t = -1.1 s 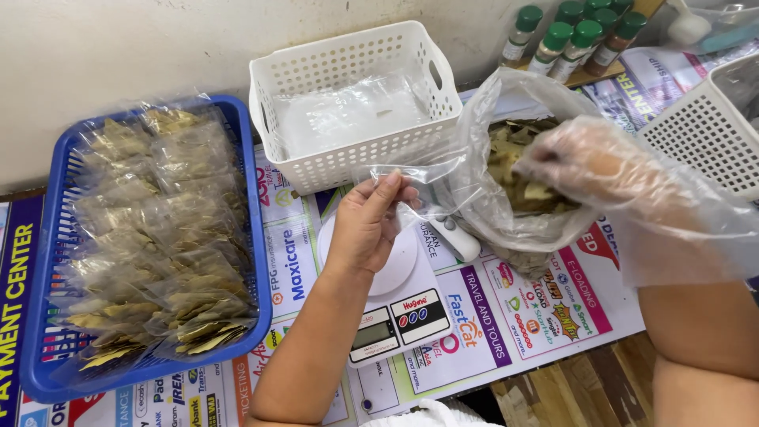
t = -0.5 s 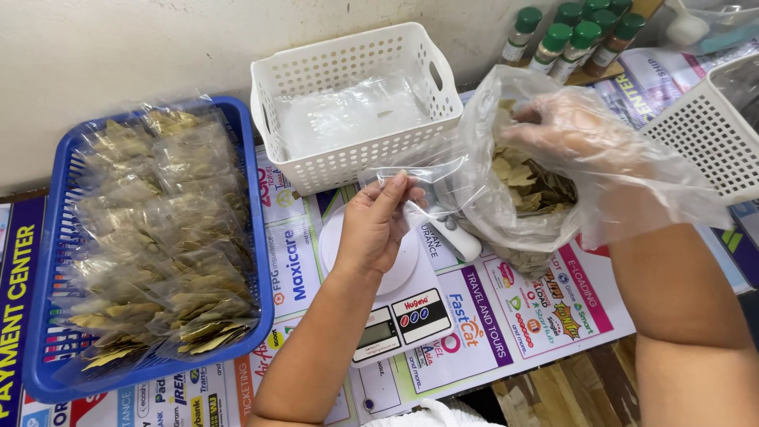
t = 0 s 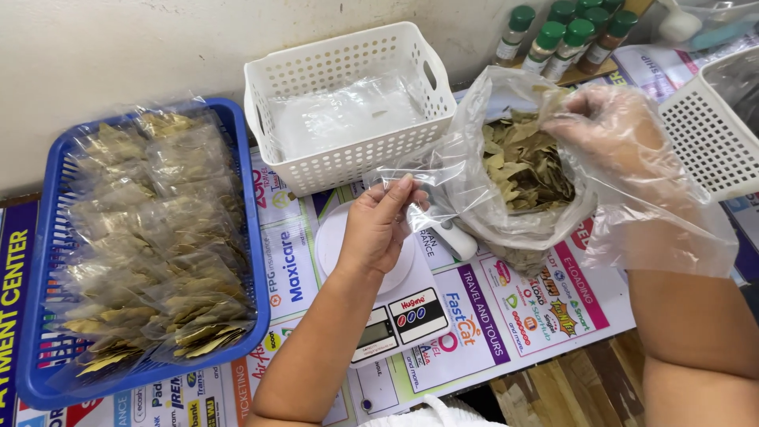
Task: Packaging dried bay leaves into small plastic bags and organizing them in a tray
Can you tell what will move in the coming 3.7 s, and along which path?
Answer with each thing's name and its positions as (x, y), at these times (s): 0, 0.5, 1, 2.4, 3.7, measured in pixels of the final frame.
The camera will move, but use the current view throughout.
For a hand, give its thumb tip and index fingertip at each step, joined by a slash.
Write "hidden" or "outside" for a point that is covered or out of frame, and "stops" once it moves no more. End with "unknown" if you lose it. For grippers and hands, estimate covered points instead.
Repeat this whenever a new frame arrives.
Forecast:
small clear plastic bag: (420, 195) (424, 199) (434, 195) (495, 180) (462, 188)
handful of dried bay leaves: (550, 104) (553, 120) (543, 124) (541, 118) (465, 185)
left hand: (409, 182)/(413, 183) (411, 186)/(417, 186) (429, 179)/(435, 180) (479, 190)/(475, 140) (435, 186)/(450, 154)
right hand: (542, 128)/(549, 121) (557, 134)/(566, 125) (531, 150)/(544, 144) (538, 134)/(540, 107) (495, 150)/(494, 112)

